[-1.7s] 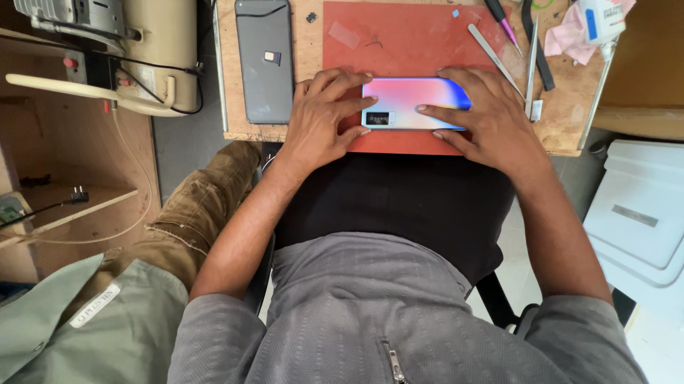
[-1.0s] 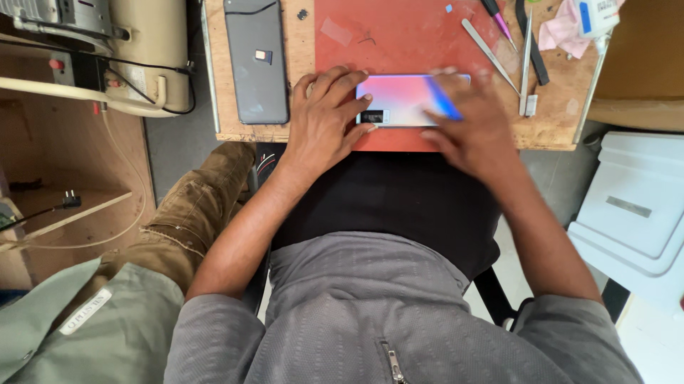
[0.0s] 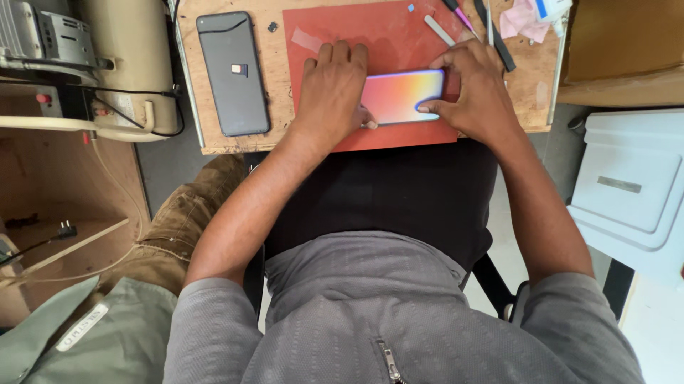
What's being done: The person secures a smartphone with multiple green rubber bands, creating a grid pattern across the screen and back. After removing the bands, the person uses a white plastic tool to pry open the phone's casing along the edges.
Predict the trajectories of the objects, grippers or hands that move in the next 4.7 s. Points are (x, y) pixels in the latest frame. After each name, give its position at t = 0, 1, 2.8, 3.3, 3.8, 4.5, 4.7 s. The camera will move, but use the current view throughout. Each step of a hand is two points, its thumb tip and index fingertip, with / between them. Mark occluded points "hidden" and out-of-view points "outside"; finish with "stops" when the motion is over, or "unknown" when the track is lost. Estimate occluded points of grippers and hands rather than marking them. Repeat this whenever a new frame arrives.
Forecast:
smartphone with iridescent back: (391, 98) (404, 112) (338, 121) (341, 131) stops
green rubber band: hidden hidden hidden (393, 12) (401, 33) stops
green rubber band: hidden hidden hidden (397, 9) (434, 34) (420, 41) (420, 41)
green rubber band: hidden hidden hidden (395, 14) (403, 20) (413, 29) (409, 81)
left hand: (368, 123)/(357, 68) (398, 119)/(381, 113) (330, 128)/(323, 113) (334, 135)/(326, 122) (334, 135)/(324, 123) stops
right hand: (425, 109)/(439, 69) (437, 108)/(442, 93) unknown

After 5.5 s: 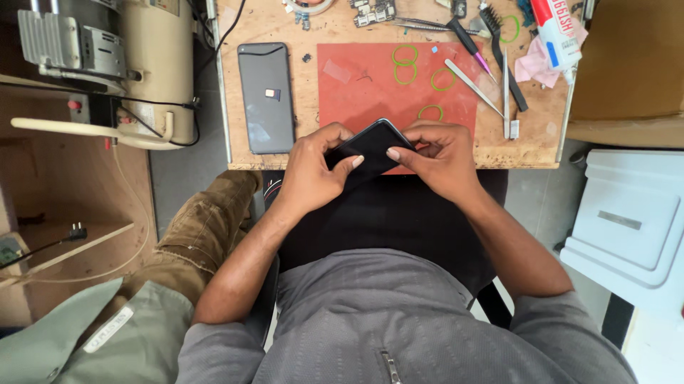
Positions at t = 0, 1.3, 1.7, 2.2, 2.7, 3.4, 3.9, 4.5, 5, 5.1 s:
smartphone with iridescent back: (366, 156) (373, 183) (367, 175) (407, 224) (384, 189) (387, 192) (391, 191) (407, 166) (412, 176) (412, 175)
green rubber band: hidden (452, 191) (430, 202) (423, 208) (413, 188) (408, 175) (412, 172) (417, 130) stops
left hand: (361, 159)/(352, 147) (381, 183)/(386, 161) (363, 157)/(374, 143) (414, 230)/(427, 203) (395, 184)/(390, 173) (393, 173)/(396, 167) (396, 168)/(397, 167) (402, 151)/(402, 133) (398, 140)/(428, 117) (397, 139)/(426, 121)
right hand: (392, 152)/(392, 145) (588, 268)/(521, 228) (599, 242)/(542, 251) (519, 192)/(419, 160) (421, 229)/(416, 216) (439, 188)/(444, 185) (437, 185)/(446, 174) (405, 205)/(405, 174) (411, 206)/(404, 171) (412, 207)/(405, 171)

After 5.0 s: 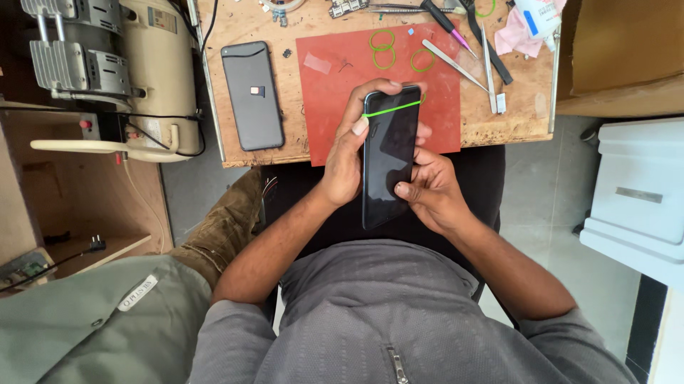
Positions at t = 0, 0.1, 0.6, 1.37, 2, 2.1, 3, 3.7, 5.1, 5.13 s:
smartphone with iridescent back: (390, 155) (390, 154) (406, 154) (378, 181) (366, 165) (361, 165) (395, 209) (368, 179) stops
green rubber band: (391, 109) (391, 108) (361, 135) (357, 216) hidden hidden hidden (340, 220) (301, 182) (300, 181)
green rubber band: (422, 60) (422, 60) (422, 60) (422, 60) (367, 142) (369, 142) (422, 155) (407, 183) (407, 167) (406, 171)
left hand: (365, 117)/(395, 93) (364, 117)/(394, 96) (320, 135)/(374, 85) (380, 177)/(370, 169) (373, 163)/(357, 125) (366, 156)/(355, 128) (405, 207)/(404, 180) (380, 166)/(374, 142) (383, 183)/(387, 164) (382, 182)/(386, 163)
right hand: (395, 187)/(386, 153) (396, 187)/(387, 153) (434, 167)/(435, 143) (405, 145)/(405, 145) (392, 141)/(391, 138) (394, 147)/(395, 143) (471, 158)/(408, 133) (413, 192)/(408, 187) (429, 210)/(400, 156) (420, 215)/(403, 164)

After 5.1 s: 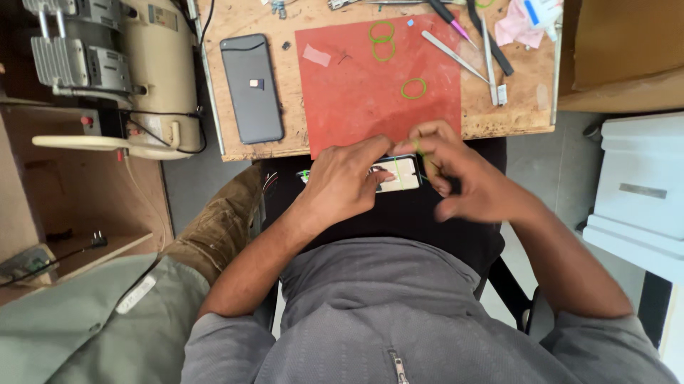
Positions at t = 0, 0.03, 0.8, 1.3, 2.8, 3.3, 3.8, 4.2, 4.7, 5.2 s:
smartphone with iridescent back: (369, 175) (368, 174) (388, 174) (390, 175) (355, 139) (323, 132) (335, 144) (352, 177) (311, 148) (343, 175)
green rubber band: (305, 175) (304, 174) (357, 219) (367, 220) (363, 190) (345, 181) (350, 200) (330, 215) (314, 202) (338, 221)
green rubber band: (413, 156) (412, 160) (407, 149) (408, 143) (353, 98) (309, 91) (327, 98) (367, 159) (308, 107) (345, 153)
green rubber band: (382, 31) (382, 31) (382, 31) (382, 31) (382, 31) (380, 34) (366, 129) (470, 117) (418, 165) (402, 157)
left hand: (388, 175)/(392, 155) (387, 174)/(391, 154) (395, 153)/(392, 124) (399, 151)/(386, 129) (346, 132)/(356, 131) (314, 127)/(323, 121) (325, 136)/(338, 133) (344, 177)/(356, 163) (300, 143)/(307, 143) (328, 175)/(357, 158)
right hand: (435, 200)/(405, 147) (425, 206)/(408, 155) (433, 160)/(440, 152) (435, 150)/(441, 148) (398, 153)/(393, 139) (386, 50)/(389, 41) (389, 125)/(381, 133) (618, 145)/(555, 116) (548, 219)/(552, 211) (567, 125)/(473, 94)

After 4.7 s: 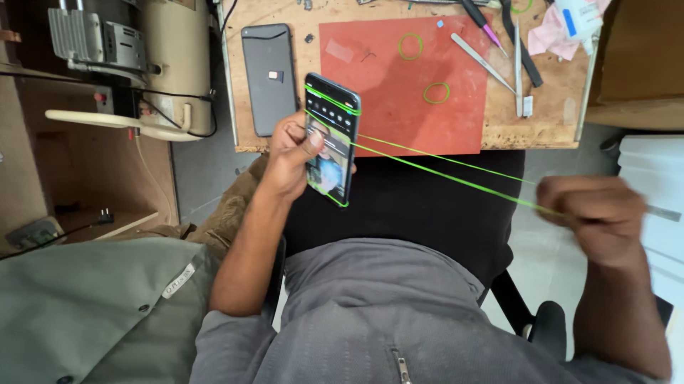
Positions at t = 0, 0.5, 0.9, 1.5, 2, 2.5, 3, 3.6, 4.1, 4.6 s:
smartphone with iridescent back: (330, 141) (363, 172) (383, 180) (382, 163) (390, 165) (398, 162) (403, 159) (387, 146) (359, 135) (339, 134)
green rubber band: (329, 196) (355, 219) (353, 216) (352, 212) (363, 215) (379, 215) (385, 209) (391, 196) (382, 189) (367, 183)
green rubber band: (332, 99) (368, 149) (410, 173) (404, 131) (411, 131) (415, 126) (418, 124) (388, 107) (348, 91) (322, 94)
green rubber band: (444, 169) (426, 159) (419, 132) (396, 153) (405, 150) (409, 144) (410, 143) (390, 127) (355, 113) (331, 112)
left hand: (320, 136)/(327, 135) (348, 171)/(379, 156) (372, 182)/(376, 159) (382, 155)/(385, 150) (385, 160)/(393, 151) (383, 150)/(398, 147) (377, 142)/(399, 148) (351, 135)/(378, 136) (316, 127)/(349, 113) (294, 128)/(325, 112)
right hand: (574, 236)/(575, 227) (602, 139)/(504, 99) (509, 164)/(416, 122) (429, 177)/(418, 174) (440, 162)/(440, 158) (436, 156)/(445, 153) (440, 155)/(447, 150) (420, 168)/(424, 155) unknown

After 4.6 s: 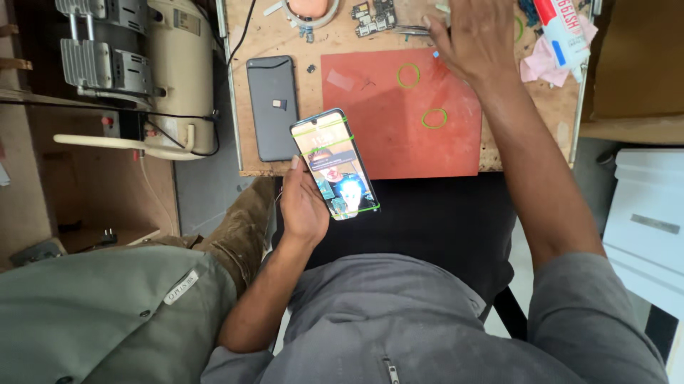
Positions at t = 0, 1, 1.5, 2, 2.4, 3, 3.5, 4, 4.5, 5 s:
green rubber band: (320, 127) (332, 131) (323, 136) stops
right hand: (436, 26)/outside (410, 40)/(419, 7) (433, 28)/outside (450, 5)/outside outside (440, 22)/outside (437, 23)/outside (414, 28)/outside (410, 23)/outside (431, 25)/outside

